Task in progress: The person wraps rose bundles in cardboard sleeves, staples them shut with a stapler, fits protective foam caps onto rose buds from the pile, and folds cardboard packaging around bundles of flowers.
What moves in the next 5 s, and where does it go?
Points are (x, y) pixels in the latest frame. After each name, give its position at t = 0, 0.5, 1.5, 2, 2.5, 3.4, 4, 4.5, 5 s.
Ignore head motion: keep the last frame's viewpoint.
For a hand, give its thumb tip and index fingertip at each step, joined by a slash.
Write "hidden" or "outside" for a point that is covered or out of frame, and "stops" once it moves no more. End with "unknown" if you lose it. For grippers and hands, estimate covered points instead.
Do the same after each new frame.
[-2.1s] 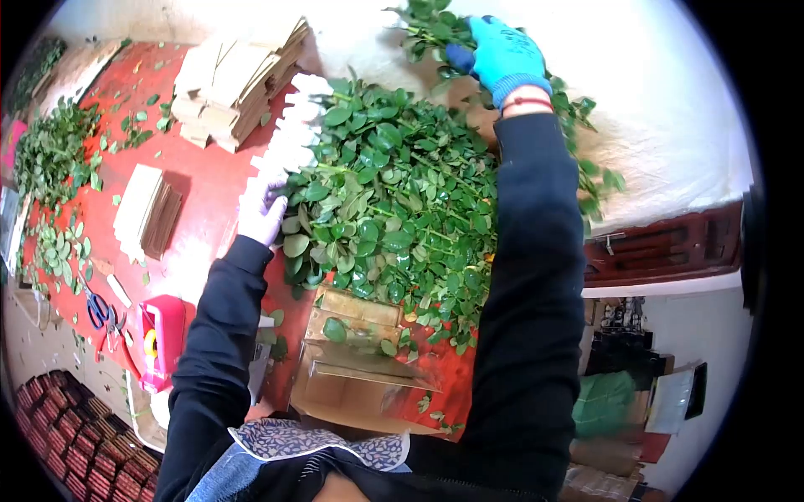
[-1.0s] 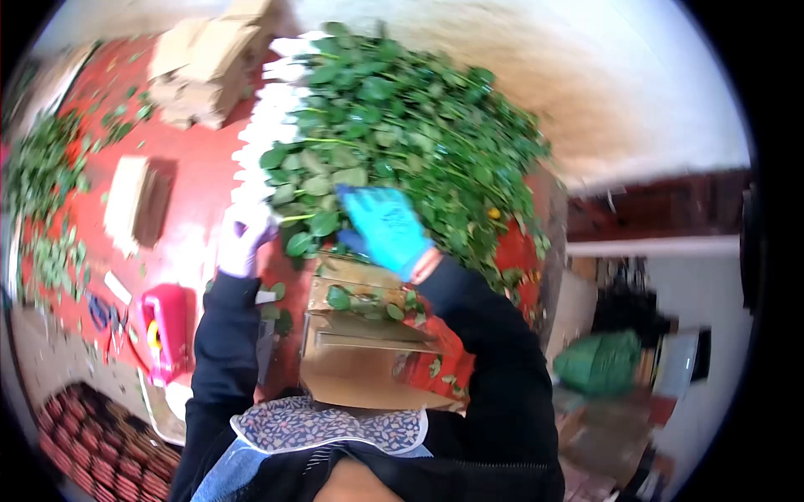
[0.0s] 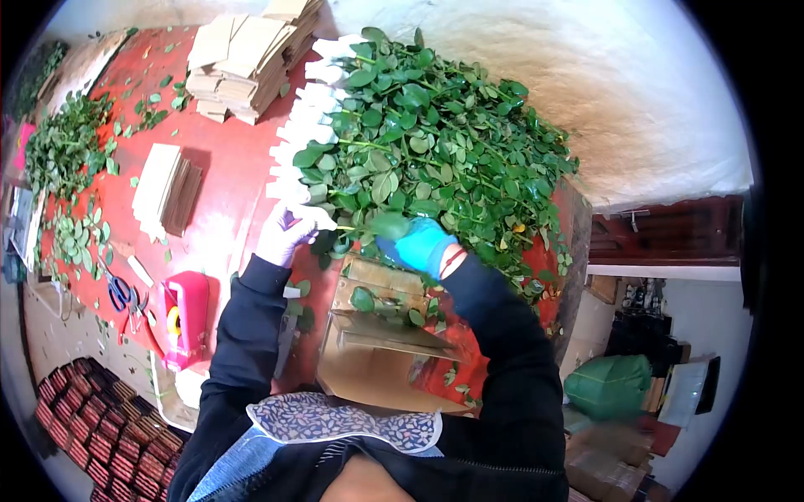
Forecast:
single rose with white foam cap: (396, 233) (418, 271) (404, 281) stops
pair of white-capped roses: hidden hidden (399, 189) (558, 193) (520, 166) (661, 353) (485, 55) hidden hidden
single rose with white foam cap: hidden hidden hidden hidden hidden hidden hidden (397, 177) (553, 137)
left hand: (308, 218)/(302, 192) (334, 250)/(340, 236) (297, 226)/(289, 211) (272, 213)/(277, 201) (303, 196)/(285, 171) (309, 226)/(312, 207) (311, 240)/(308, 216) (309, 255)/(306, 233) (301, 260)/(303, 242)
right hand: (383, 243)/(380, 229) (427, 280)/(423, 264) (421, 209)/(412, 182) (538, 228)/(538, 224) (528, 209)/(521, 195) (688, 369)/(688, 355) (433, 79)/(436, 71) (408, 195)/(406, 170) (566, 179)/(559, 161)

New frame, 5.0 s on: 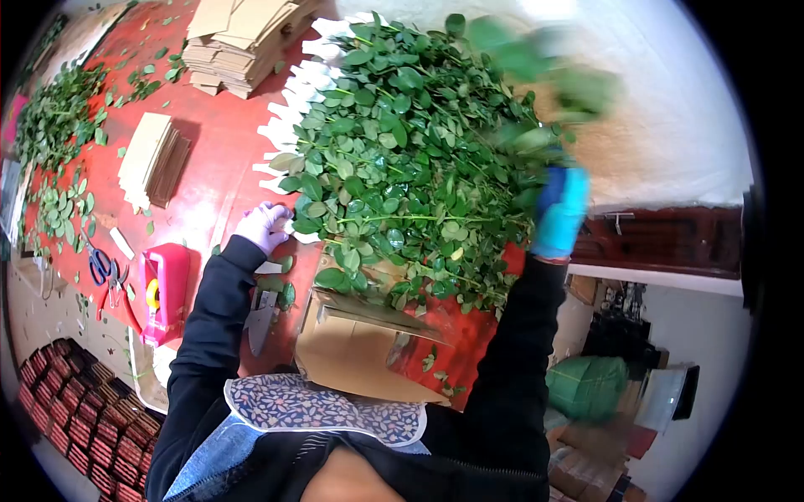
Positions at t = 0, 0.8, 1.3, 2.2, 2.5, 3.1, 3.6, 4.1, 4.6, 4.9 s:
single rose with white foam cap: (546, 132) (471, 190) (579, 102) hidden hidden hidden hidden hidden hidden hidden
bunch of pale pink roses: hidden hidden hidden (378, 171) (419, 139) (371, 183) (605, 191) (456, 175) (623, 298) (625, 315)
left hand: (284, 235)/(287, 217) (289, 234)/(292, 212) (291, 233)/(294, 211) (277, 199)/(280, 187) (275, 198)/(281, 181) (278, 214)/(281, 197) (268, 210)/(267, 193) (283, 183)/(269, 157) (266, 151)/(271, 152) (274, 159)/(283, 158)
right hand: (555, 172)/(550, 155) (486, 203)/(485, 185) (545, 69)/(551, 46) (370, 174)/(375, 165) (405, 169)/(399, 156) (359, 199)/(356, 179) (560, 204)/(552, 198) (464, 200)/(461, 191) (645, 289)/(642, 269) (644, 308)/(651, 288)

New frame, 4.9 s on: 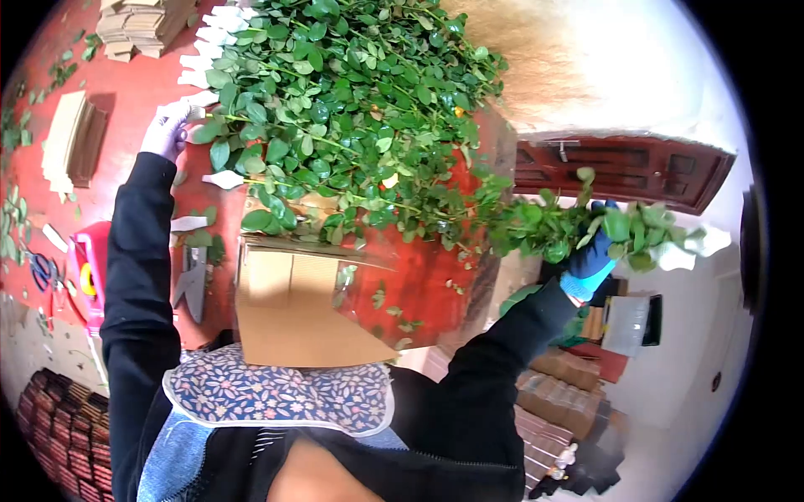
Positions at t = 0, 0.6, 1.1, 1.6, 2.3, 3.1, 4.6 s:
bunch of pale pink roses: (584, 231) (321, 173) (317, 147) (507, 229) (358, 289) (340, 289) (327, 274)
left hand: (184, 105)/(195, 103) (169, 168)/(188, 164) (148, 166)/(178, 150) (197, 217)/(205, 206) (262, 282)/(265, 264) (261, 293)/(276, 277) (256, 282)/(271, 270)
right hand: (606, 223)/(610, 204) (351, 182)/(338, 168) (367, 170)/(350, 148) (526, 264)/(524, 232) (370, 285)/(369, 284) (359, 296)/(357, 288) (337, 282)/(334, 250)

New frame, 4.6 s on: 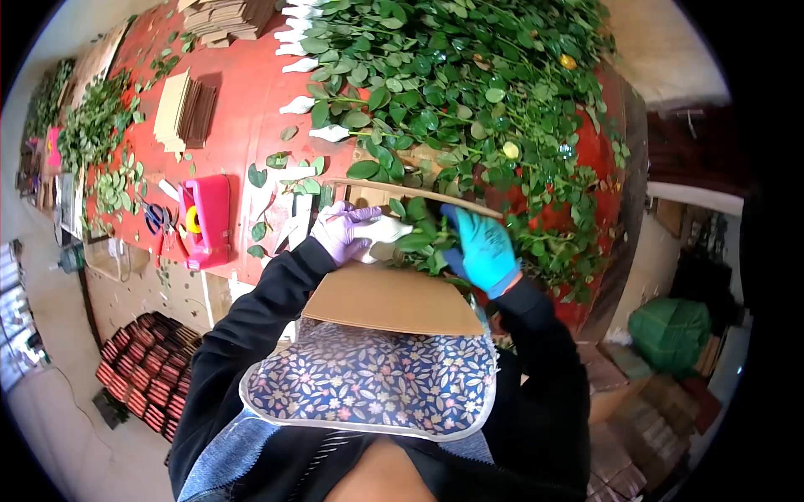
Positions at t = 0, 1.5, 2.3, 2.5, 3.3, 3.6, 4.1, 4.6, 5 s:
single rose with white foam cap: (415, 143) (407, 139) (439, 239) (442, 224) (445, 232) (443, 237) (435, 234) stops
bunch of pale pink roses: (442, 238) (430, 244) (419, 235) (417, 241) (419, 255) (418, 258) (410, 259) stops
white foam bud cap: hidden hidden hidden hidden (374, 209) (380, 215) (347, 214) (293, 202) hidden
left hand: (365, 241)/(381, 229) (358, 242)/(370, 217) (365, 228)/(374, 210) (362, 227)/(361, 217) (350, 218)/(344, 207) (359, 215)/(358, 214) (349, 206)/(342, 204) (286, 197)/(286, 201) (337, 215)/(335, 215)
right hand: (452, 248)/(451, 210) (398, 142)/(399, 135) (450, 245)/(432, 227) (435, 224)/(422, 206) (413, 224)/(409, 200) (411, 222)/(406, 201) stops

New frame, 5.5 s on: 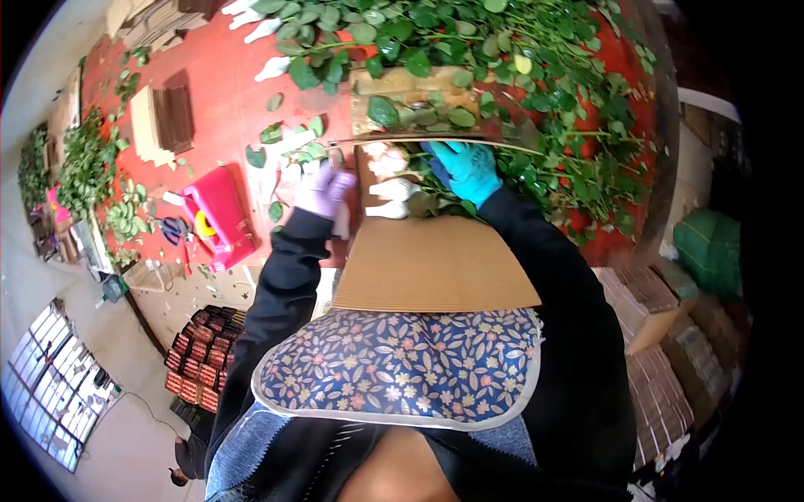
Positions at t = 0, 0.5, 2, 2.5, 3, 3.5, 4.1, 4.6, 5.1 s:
bunch of pale pink roses: (440, 197) (441, 191) (441, 191) (449, 165) (451, 165) (451, 167) (465, 170) (470, 174) (463, 184)
white foam bud cap: (388, 210) (388, 210) (388, 210) (393, 211) (315, 221) hidden hidden hidden hidden
left hand: (350, 179)/(346, 186) (267, 181)/(258, 180) (280, 312)/(269, 287) (383, 217)/(379, 207) (306, 232)/(302, 234) (307, 269)/(309, 265) (384, 231)/(399, 223) (387, 231)/(403, 221) (392, 217)/(402, 202)
right hand: (436, 165)/(424, 142) (438, 160)/(426, 137) (436, 171)/(421, 142) (417, 215)/(414, 203) (420, 215)/(416, 209) (431, 208)/(412, 203) (419, 197)/(425, 183) (424, 195)/(417, 180) (423, 182)/(419, 162)

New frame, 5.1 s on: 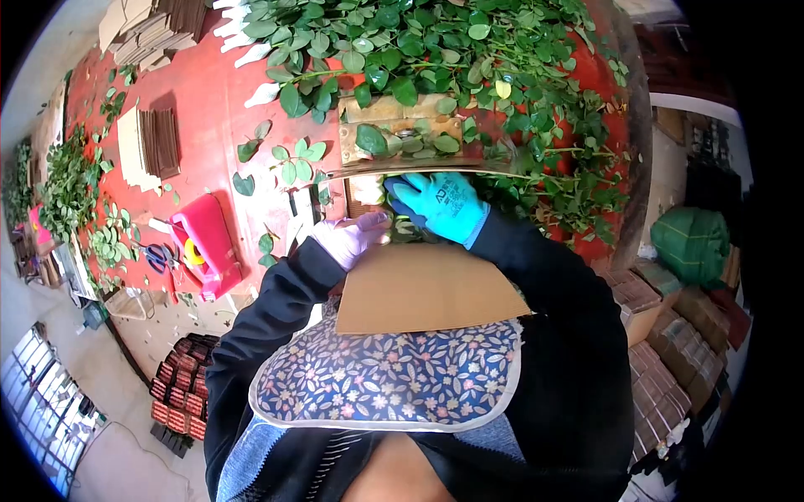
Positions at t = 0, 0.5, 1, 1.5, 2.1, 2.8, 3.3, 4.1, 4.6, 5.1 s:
left hand: (375, 244)/(385, 229) (374, 240)/(383, 228) (373, 234)/(387, 216) (372, 234)/(388, 216) (374, 233)/(393, 218) (374, 227)/(389, 211) (376, 233)/(388, 221) (376, 233)/(389, 221) (374, 239)/(386, 226) (375, 213)/(385, 196)
right hand: (405, 210)/(400, 191) (405, 196)/(401, 187) (410, 210)/(404, 195) (415, 196)/(399, 173) (404, 188)/(388, 164) (402, 188)/(387, 165) (405, 200)/(397, 183) (411, 189)/(393, 162) (403, 188)/(397, 170) (404, 184)/(395, 166)

